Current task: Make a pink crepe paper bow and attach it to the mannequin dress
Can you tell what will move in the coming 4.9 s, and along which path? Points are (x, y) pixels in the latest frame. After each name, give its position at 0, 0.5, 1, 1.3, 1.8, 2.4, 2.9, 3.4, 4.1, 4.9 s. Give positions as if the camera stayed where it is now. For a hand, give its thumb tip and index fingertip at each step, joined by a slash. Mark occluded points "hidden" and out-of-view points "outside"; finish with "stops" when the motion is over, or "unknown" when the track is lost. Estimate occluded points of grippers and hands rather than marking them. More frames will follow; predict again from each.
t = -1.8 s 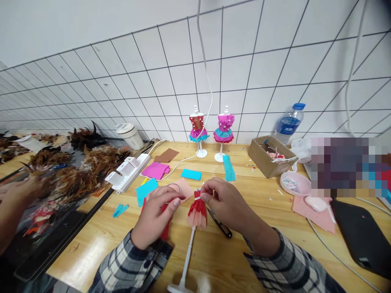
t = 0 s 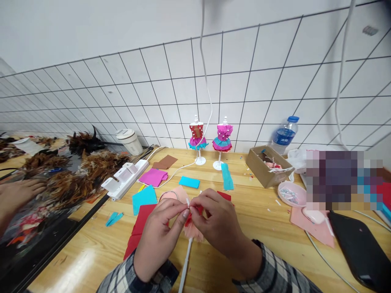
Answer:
small white tape strip: (188, 203) (186, 199) (188, 203) (184, 201) (185, 201) (189, 207) (198, 207) hidden hidden hidden
left hand: (188, 211)/(194, 210) (185, 211)/(194, 206) (187, 211)/(193, 211) (182, 209)/(186, 210) (184, 208)/(189, 212) (185, 213)/(191, 214) (193, 218)/(202, 222) (181, 220)/(191, 221) stops
right hand: (194, 207)/(192, 210) (193, 208)/(186, 205) (193, 208)/(189, 211) (191, 209)/(182, 208) (191, 209)/(185, 206) (194, 210)/(192, 211) (198, 202)/(206, 201) (303, 155)/(298, 146) (222, 190)/(218, 189) (190, 217)/(186, 218)

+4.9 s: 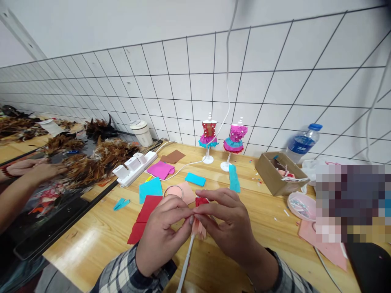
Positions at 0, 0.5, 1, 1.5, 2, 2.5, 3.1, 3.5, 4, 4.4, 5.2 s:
mini mannequin with red dress: (199, 224) (199, 224) (198, 220) (195, 220) (193, 219) (191, 221) (191, 220) (192, 221) (193, 226) stops
left hand: (190, 215)/(198, 218) (196, 219)/(197, 209) (179, 257)/(180, 254) unknown
right hand: (198, 214)/(194, 214) (206, 209)/(202, 210) (218, 188)/(210, 183) (217, 211)/(227, 185) (214, 228)/(208, 220) (208, 226)/(204, 219) (209, 226)/(204, 220) (205, 226)/(202, 217) (208, 224)/(203, 219) (209, 219)/(204, 217) (206, 216)/(203, 220)

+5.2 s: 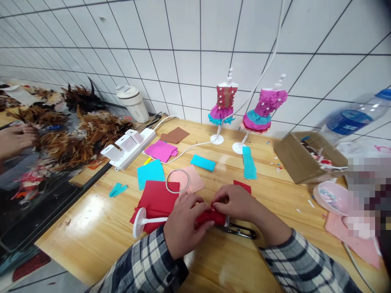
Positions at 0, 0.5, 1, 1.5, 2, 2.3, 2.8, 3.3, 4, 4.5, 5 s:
mini mannequin with red dress: (203, 218) (204, 218) (201, 215) (200, 216) (201, 219) (201, 217) (204, 216) (204, 224) (224, 184) (200, 195) (197, 192)
black thread snips: (239, 231) (239, 231) (239, 231) (239, 231) (239, 231) (239, 231) (232, 241) (281, 232) (321, 253) stops
left hand: (211, 223)/(213, 210) (217, 228)/(213, 212) (210, 219)/(210, 208) (210, 219)/(210, 209) (210, 220)/(211, 211) (210, 219)/(211, 211) (210, 218)/(213, 207) (214, 207)/(205, 202) (262, 196)/(239, 154) (219, 200)/(202, 149) (196, 191)/(195, 136)
right hand: (216, 206)/(213, 209) (212, 198)/(211, 201) (213, 202)/(209, 205) (217, 213)/(209, 211) (221, 220)/(211, 212) (218, 221)/(212, 213) (242, 258)/(239, 244) (290, 235)/(277, 223) (221, 233)/(231, 194) (219, 224)/(213, 225) (221, 221)/(214, 222)

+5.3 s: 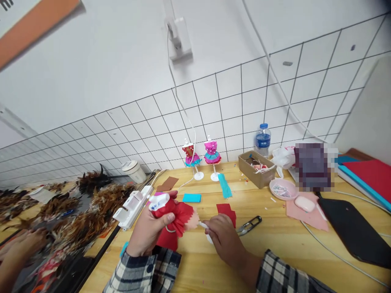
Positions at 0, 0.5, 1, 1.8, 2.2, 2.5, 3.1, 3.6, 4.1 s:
mini mannequin with red dress: (177, 216) (196, 243) (194, 247) (172, 210) (174, 202) (175, 207) (177, 209) (176, 198) (186, 201)
left hand: (173, 215)/(173, 193) (173, 248)/(189, 247) (171, 259)/(180, 252) (172, 209)/(167, 199) (179, 214)/(166, 193) (167, 203)/(166, 190) (166, 203)/(168, 185) (166, 197)/(161, 187) (178, 199)/(170, 188)
right hand: (207, 230)/(202, 230) (222, 210)/(215, 210) (224, 210)/(216, 201) (212, 222)/(203, 220) (210, 228)/(204, 229) (211, 241)/(203, 239) (210, 236)/(203, 235) (213, 211)/(211, 194) (197, 215)/(197, 202)

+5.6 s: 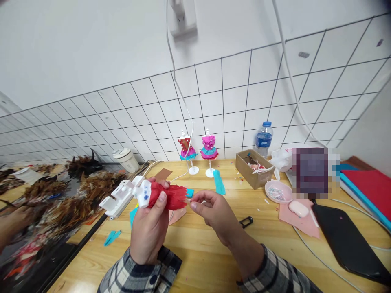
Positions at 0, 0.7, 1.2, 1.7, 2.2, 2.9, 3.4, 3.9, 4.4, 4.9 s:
mini mannequin with red dress: (171, 197) (172, 168) (204, 164) (203, 168) stops
black thread snips: (246, 222) (231, 234) (234, 228) (233, 230) (239, 221) (246, 216) stops
light pink crepe paper sheet: (177, 215) (177, 215) (177, 215) (177, 215) (177, 215) (177, 215) (171, 216) (184, 225) (210, 241) (212, 235)
small folded red crepe paper: (216, 210) (216, 210) (216, 210) (216, 210) (216, 210) (205, 218) (173, 199) (164, 200) stops
large red crepe paper sheet: (151, 248) (151, 248) (151, 248) (151, 248) (151, 248) (147, 240) (134, 239) (135, 238) (131, 247) (131, 247)
left hand: (163, 192)/(157, 183) (168, 163)/(169, 147) (206, 160)/(206, 148) (204, 164)/(203, 152) (193, 166)/(190, 148) (154, 245)/(156, 227) (156, 244)/(162, 225) (156, 239)/(161, 223) (190, 246)/(197, 231) (187, 217)/(191, 209)
right hand: (188, 205)/(191, 204) (235, 234)/(229, 231) (235, 232)/(230, 230) (236, 231)/(230, 228) (243, 222)/(237, 218) (211, 222)/(209, 223) (177, 213)/(173, 206) (198, 246)/(195, 237) (230, 256)/(223, 254) (254, 228)/(240, 218)

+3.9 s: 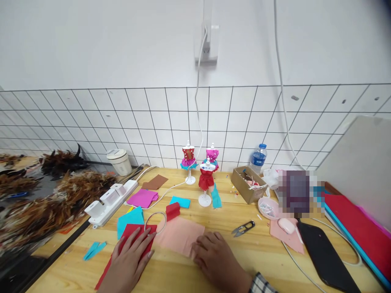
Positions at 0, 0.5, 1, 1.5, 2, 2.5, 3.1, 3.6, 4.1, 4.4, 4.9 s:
black thread snips: (244, 229) (244, 229) (245, 227) (252, 227) (230, 237) (244, 246) (238, 251) (233, 267) (233, 267) (234, 266) (230, 266)
light pink crepe paper sheet: (181, 236) (207, 254) (210, 247) (209, 243) (203, 249) (202, 245) (213, 249) (204, 255) (205, 256) (206, 257) (208, 259)
large red crepe paper sheet: (128, 248) (123, 259) stops
left hand: (149, 250)/(156, 232) (189, 259)/(196, 243) (188, 227)/(191, 218) (200, 243)/(198, 233) (201, 257)/(200, 248) (203, 254)/(207, 252) (211, 256)/(215, 261) (207, 252)/(211, 245) (208, 255)/(211, 246) (209, 257)/(212, 251) (212, 261)/(215, 255)
right hand: (196, 259)/(193, 249) (228, 269)/(222, 268) (251, 241)/(238, 231) (256, 232)/(253, 230) (229, 239)/(226, 235) (234, 242)/(230, 250) (226, 250)/(228, 256) (227, 251)/(226, 275) (229, 249)/(232, 280) (229, 248)/(232, 280) (226, 251)/(229, 281)

